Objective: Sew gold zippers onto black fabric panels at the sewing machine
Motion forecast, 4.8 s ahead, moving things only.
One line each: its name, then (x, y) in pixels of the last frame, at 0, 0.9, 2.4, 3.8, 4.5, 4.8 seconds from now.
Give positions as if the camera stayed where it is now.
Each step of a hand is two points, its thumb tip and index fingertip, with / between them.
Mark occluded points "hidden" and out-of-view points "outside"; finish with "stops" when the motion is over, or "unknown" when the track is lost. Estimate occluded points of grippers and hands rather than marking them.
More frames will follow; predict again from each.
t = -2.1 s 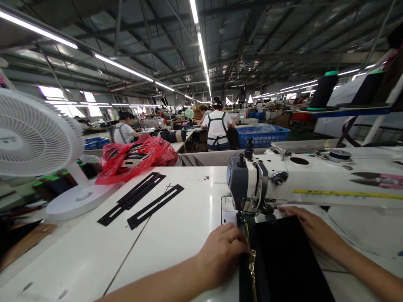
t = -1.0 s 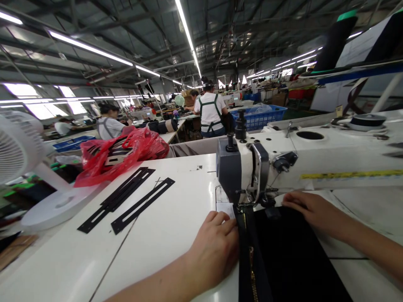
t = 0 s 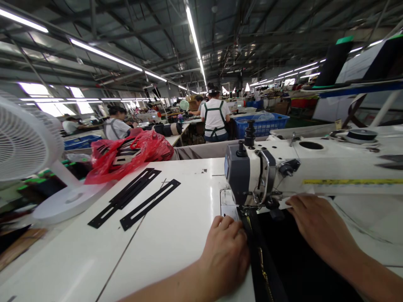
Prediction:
black fabric panel with gold zipper and trim: (293, 260) (287, 256) (305, 265) (291, 243) (291, 243) (306, 273)
left hand: (246, 249)/(247, 249) (248, 240)/(253, 237) (254, 284)/(265, 269) (257, 259)/(256, 260) (257, 261)/(247, 264) (253, 297)/(260, 276)
right hand: (286, 210)/(283, 212) (267, 237)/(253, 224) outside/(268, 301) (290, 263)/(284, 273) (278, 277)/(266, 249) outside

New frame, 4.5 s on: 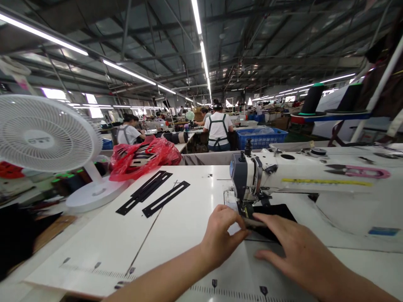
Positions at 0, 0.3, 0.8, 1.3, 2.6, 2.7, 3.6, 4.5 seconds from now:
black fabric panel with gold zipper and trim: (272, 218) (283, 242) (281, 239) (280, 232) (268, 219) (267, 219) (270, 226) (271, 218)
left hand: (250, 232)/(243, 232) (247, 257)/(253, 244) (254, 259)/(253, 233) (251, 252)/(251, 232) (243, 224)/(245, 220) (243, 225)/(244, 221) (246, 227)/(250, 225) (243, 235)/(248, 231)
right hand: (263, 237)/(256, 222) (271, 273)/(255, 268) (263, 248)/(251, 230) (264, 245)/(249, 226) (253, 219)/(245, 217) (255, 216)/(246, 218) (249, 209)/(254, 215) (259, 235)/(254, 221)

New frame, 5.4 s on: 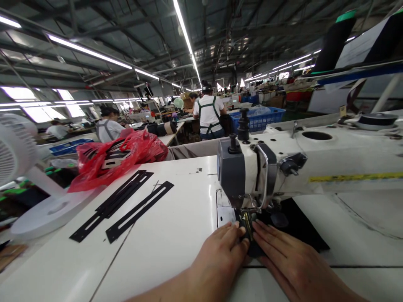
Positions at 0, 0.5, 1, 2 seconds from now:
black fabric panel with gold zipper and trim: (286, 223) (281, 216) (279, 214) (274, 212)
left hand: (249, 250)/(253, 241) (244, 236)/(249, 237) (238, 230)/(247, 235) (241, 228)/(246, 233)
right hand: (269, 251)/(252, 235) (262, 229)/(249, 225) (260, 225)/(248, 222) (258, 225)/(248, 217)

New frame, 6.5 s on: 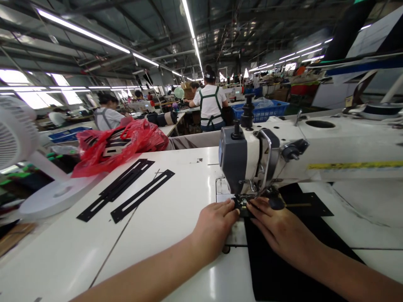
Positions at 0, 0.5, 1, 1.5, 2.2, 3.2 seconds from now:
black fabric panel with gold zipper and trim: (299, 247) (296, 243) (295, 235) (295, 235) (299, 230) outside
left hand: (236, 217)/(241, 213) (238, 216)/(239, 214) (238, 209)/(238, 210) (239, 209)/(239, 211) (236, 209)/(239, 210) (259, 280)/(252, 261)
right hand: (256, 217)/(245, 208) (255, 214)/(243, 208) (254, 208)/(241, 207) (255, 208)/(244, 208) (256, 208)/(244, 208) outside/(286, 293)

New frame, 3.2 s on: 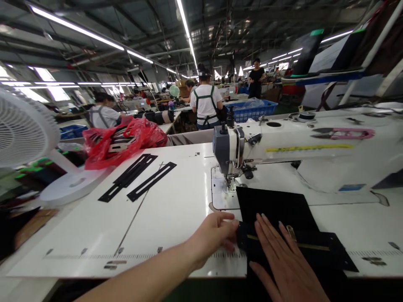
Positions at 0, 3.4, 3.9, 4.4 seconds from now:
black fabric panel with gold zipper: hidden outside (271, 226) (295, 256)
black slotted zipper trim strip: (152, 181) hidden (186, 193) (186, 193)

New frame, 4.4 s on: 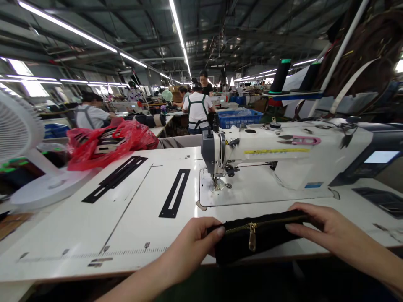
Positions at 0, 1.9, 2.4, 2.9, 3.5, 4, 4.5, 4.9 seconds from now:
black fabric panel with gold zipper: (261, 235) (289, 216) (250, 225) (254, 222) (250, 215) (253, 224) stops
left hand: (228, 227)/(229, 239) (241, 187)/(248, 187) (235, 236)/(225, 206) (235, 243)/(225, 193) (235, 240)/(226, 193) (226, 194)/(221, 190) (222, 193)/(220, 189) (227, 219)/(218, 207)

